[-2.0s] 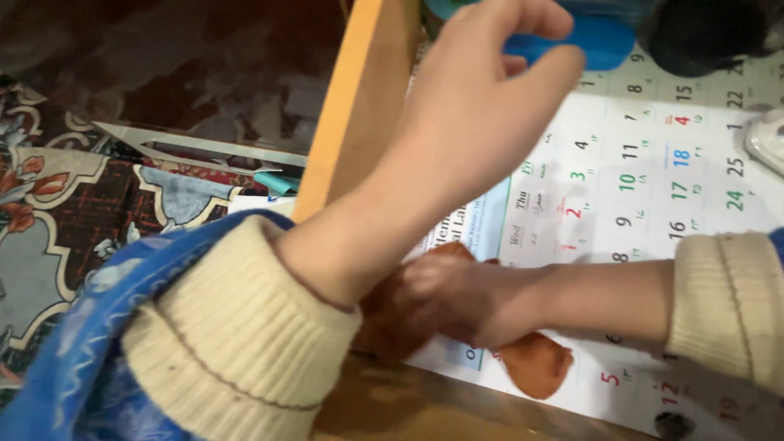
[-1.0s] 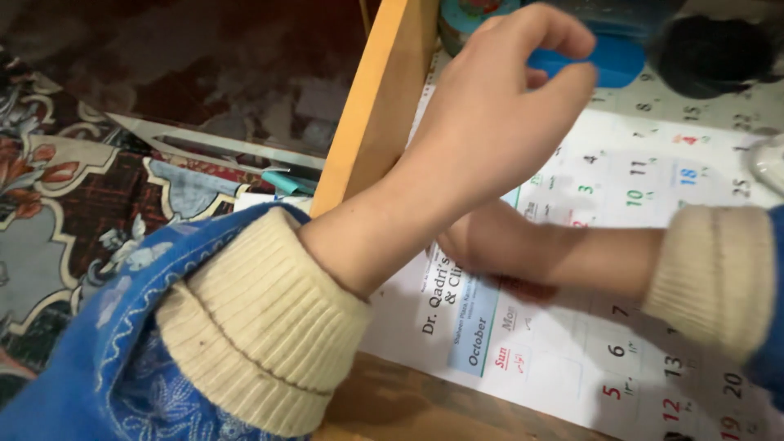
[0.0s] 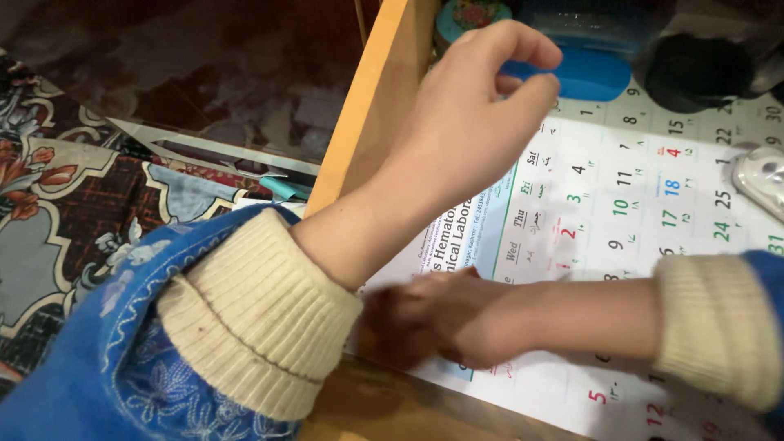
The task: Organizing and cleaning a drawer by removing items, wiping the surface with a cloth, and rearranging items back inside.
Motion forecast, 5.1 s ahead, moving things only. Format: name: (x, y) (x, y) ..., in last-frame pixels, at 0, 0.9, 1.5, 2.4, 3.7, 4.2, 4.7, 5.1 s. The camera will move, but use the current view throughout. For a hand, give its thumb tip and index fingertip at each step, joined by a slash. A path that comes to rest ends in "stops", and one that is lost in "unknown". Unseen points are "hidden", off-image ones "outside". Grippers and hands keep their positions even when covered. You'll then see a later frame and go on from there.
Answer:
orange-brown cloth: (404, 325) (569, 367) (590, 288) (638, 159) (641, 303) stops
white oval plastic case: (762, 181) (762, 181) (762, 181) (762, 181) (762, 181) (704, 146) (692, 43) (702, 63)
left hand: (542, 81)/(557, 67) (559, 67)/(560, 85) (550, 106)/(550, 117) (547, 110)/(545, 122) (553, 122)/(548, 128) (550, 121)/(546, 125) (547, 127)/(546, 130) (548, 127)/(548, 132)
right hand: (426, 329)/(389, 350) (564, 387)/(527, 399) (604, 302)/(561, 261) (656, 184)/(609, 135) (667, 219)/(685, 166) (699, 184)/(718, 132) (689, 88)/(696, 20) (653, 166)/(647, 107)

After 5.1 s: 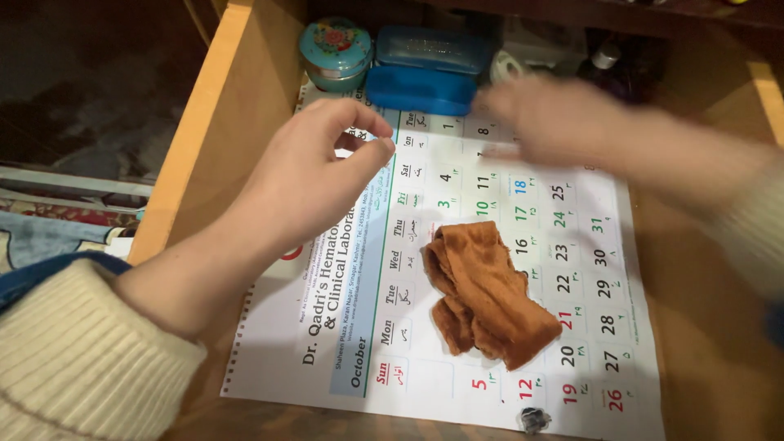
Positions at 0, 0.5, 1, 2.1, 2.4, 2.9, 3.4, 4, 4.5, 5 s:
orange-brown cloth: (488, 293) (495, 174) (590, 317) (563, 318) stops
white oval plastic case: (507, 67) (507, 67) (507, 67) (507, 67) (507, 67) (491, 71) (471, 72) (372, 148) (391, 172) (448, 87)
left hand: (381, 142)/(388, 146) (385, 152)/(391, 153) (401, 214)/(401, 208) (381, 312)/(391, 266) (381, 311)/(391, 263) (384, 306)/(390, 267) (388, 255)/(376, 192) (399, 202)/(362, 142) (397, 222)/(384, 161) (375, 181)/(352, 132)
right hand: (496, 169)/(487, 119) (508, 214)/(472, 164) (619, 346)/(578, 324) (540, 416)/(529, 408) (526, 131)/(505, 110) (467, 102)/(504, 63) (470, 100)/(494, 73) (434, 105)/(419, 111) (406, 123)/(383, 140) (444, 91)/(465, 74)

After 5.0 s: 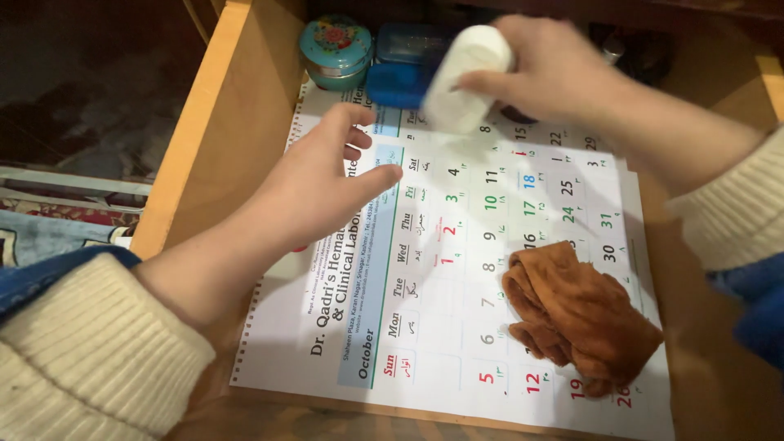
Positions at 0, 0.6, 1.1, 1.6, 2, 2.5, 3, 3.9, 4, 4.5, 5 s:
orange-brown cloth: (579, 316) (579, 316) (579, 316) (608, 324) (551, 161) (646, 387) (487, 243) (534, 232) (508, 233) (403, 314) (567, 416)
white oval plastic case: (467, 80) (500, 74) (524, 96) (524, 96) (524, 96) (524, 96) (524, 96) (524, 96) (524, 96) hidden hidden
left hand: (396, 172)/(372, 124) (397, 181)/(388, 150) (416, 206)/(407, 177) (569, 365)/(633, 352) (540, 191)/(554, 162) (602, 396)/(607, 411) (453, 265)/(486, 238) (554, 234)/(529, 217) (472, 262)/(474, 228) (338, 279)/(392, 249) (398, 392)/(457, 296)
right hand: (462, 84)/(483, 67) (503, 93)/(523, 60) (550, 244)/(559, 217) (574, 174)/(588, 158) (578, 173)/(590, 164) (569, 182)/(581, 164) (571, 183)/(584, 172) (546, 230)/(514, 187) (543, 233)/(500, 196) (431, 332)/(414, 336) (591, 414)/(587, 410)

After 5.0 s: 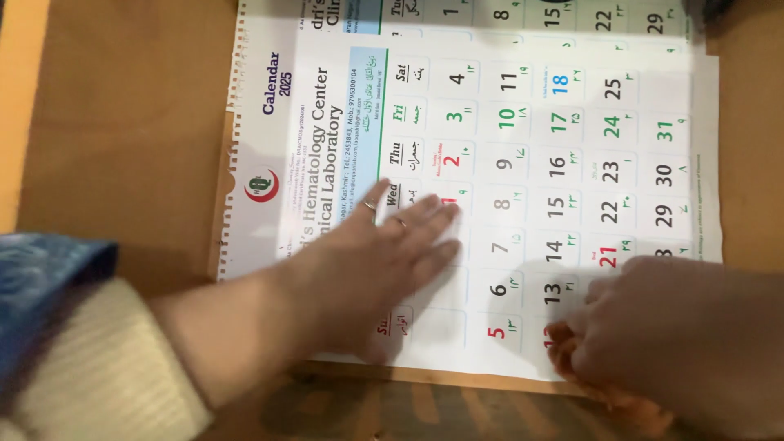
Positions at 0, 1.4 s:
left hand: (394, 350)/(459, 245) (427, 384)/(489, 274)
right hand: (617, 366)/(612, 360) (499, 255)/(510, 229)

